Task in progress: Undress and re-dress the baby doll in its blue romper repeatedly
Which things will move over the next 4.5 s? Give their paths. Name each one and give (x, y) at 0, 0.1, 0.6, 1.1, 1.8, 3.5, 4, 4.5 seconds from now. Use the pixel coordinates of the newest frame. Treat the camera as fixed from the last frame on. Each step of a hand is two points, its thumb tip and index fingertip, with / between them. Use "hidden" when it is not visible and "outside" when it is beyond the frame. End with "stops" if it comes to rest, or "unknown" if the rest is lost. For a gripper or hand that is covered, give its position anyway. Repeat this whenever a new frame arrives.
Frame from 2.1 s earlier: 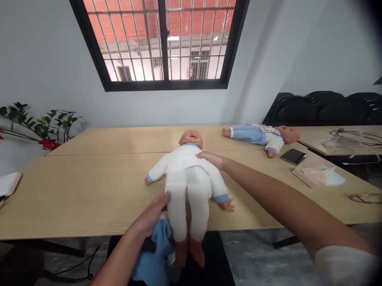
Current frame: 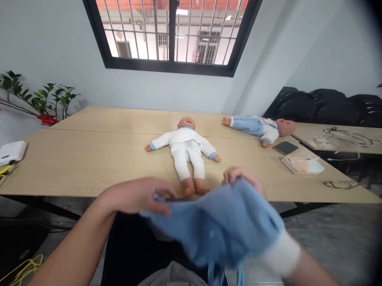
blue romper with elephant bib: (221, 226) (229, 171) (194, 164) (192, 171) (188, 166) (193, 152) (193, 153) (196, 153)
left hand: (172, 209)/(176, 196) (184, 158)/(181, 159) (180, 172)/(180, 170) (191, 138)/(197, 132) (174, 128)/(173, 141) (189, 151)/(186, 153) (189, 145)/(191, 148) (192, 154)/(192, 155)
right hand: (228, 176)/(234, 182) (239, 140)/(244, 145) (221, 169)/(212, 166) (196, 144)/(194, 133) (192, 143)/(194, 145) (193, 123)/(193, 123) (195, 123)/(195, 122) (193, 129)/(192, 129)

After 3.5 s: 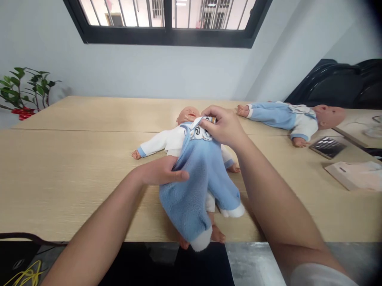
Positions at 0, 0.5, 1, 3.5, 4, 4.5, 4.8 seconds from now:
baby doll in white top and leggings: (184, 141) (184, 141) (184, 141) (188, 148) (185, 140) (184, 143) (184, 144)
blue romper with elephant bib: (199, 171) (199, 171) (204, 172) (211, 245) (193, 230) (189, 219) (184, 217)
left hand: (193, 174)/(188, 170) (193, 164)/(196, 162) (197, 178)/(198, 172) (198, 263)/(190, 273) (178, 264)/(180, 261) (164, 224)/(165, 226) (145, 203)/(142, 199)
right hand: (199, 121)/(199, 120) (202, 121)/(201, 119) (199, 131)/(197, 130) (168, 200)/(180, 188) (166, 147)/(169, 161) (159, 180)/(165, 165) (156, 186)/(164, 166)

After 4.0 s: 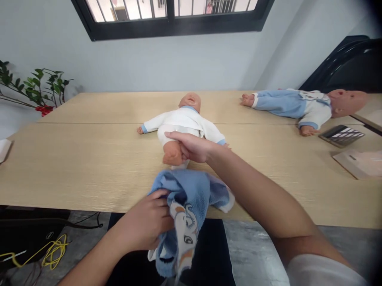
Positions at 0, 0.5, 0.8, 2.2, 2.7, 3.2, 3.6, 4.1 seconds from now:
baby doll in white top and leggings: (184, 129) (183, 131) (183, 132) (182, 132) (181, 133) (184, 135) stops
blue romper with elephant bib: (188, 207) (183, 196) (179, 195) (166, 193) (165, 188) (186, 146) (190, 146) (191, 152)
left hand: (173, 233)/(174, 230) (161, 198)/(162, 200) (145, 181)/(143, 178) (148, 181)/(133, 173) (148, 178)/(135, 168) (147, 184)/(131, 172) (153, 195)/(147, 191) (156, 173)/(150, 160)
right hand: (162, 131)/(166, 146) (155, 160)/(163, 150) (153, 165)/(162, 151) unknown

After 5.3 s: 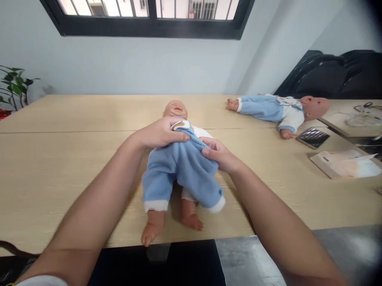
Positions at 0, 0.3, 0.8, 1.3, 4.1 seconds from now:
blue romper with elephant bib: (182, 161) (178, 167) (181, 160) (178, 172) (180, 182)
left hand: (194, 139)/(194, 136) (195, 150)/(196, 151) (189, 144)/(193, 142) (189, 163)/(196, 155) (169, 219)/(184, 213)
right hand: (200, 151)/(194, 149) (193, 152)/(196, 146) (192, 148)/(191, 145) (197, 167)/(197, 169) (186, 153)/(185, 156)

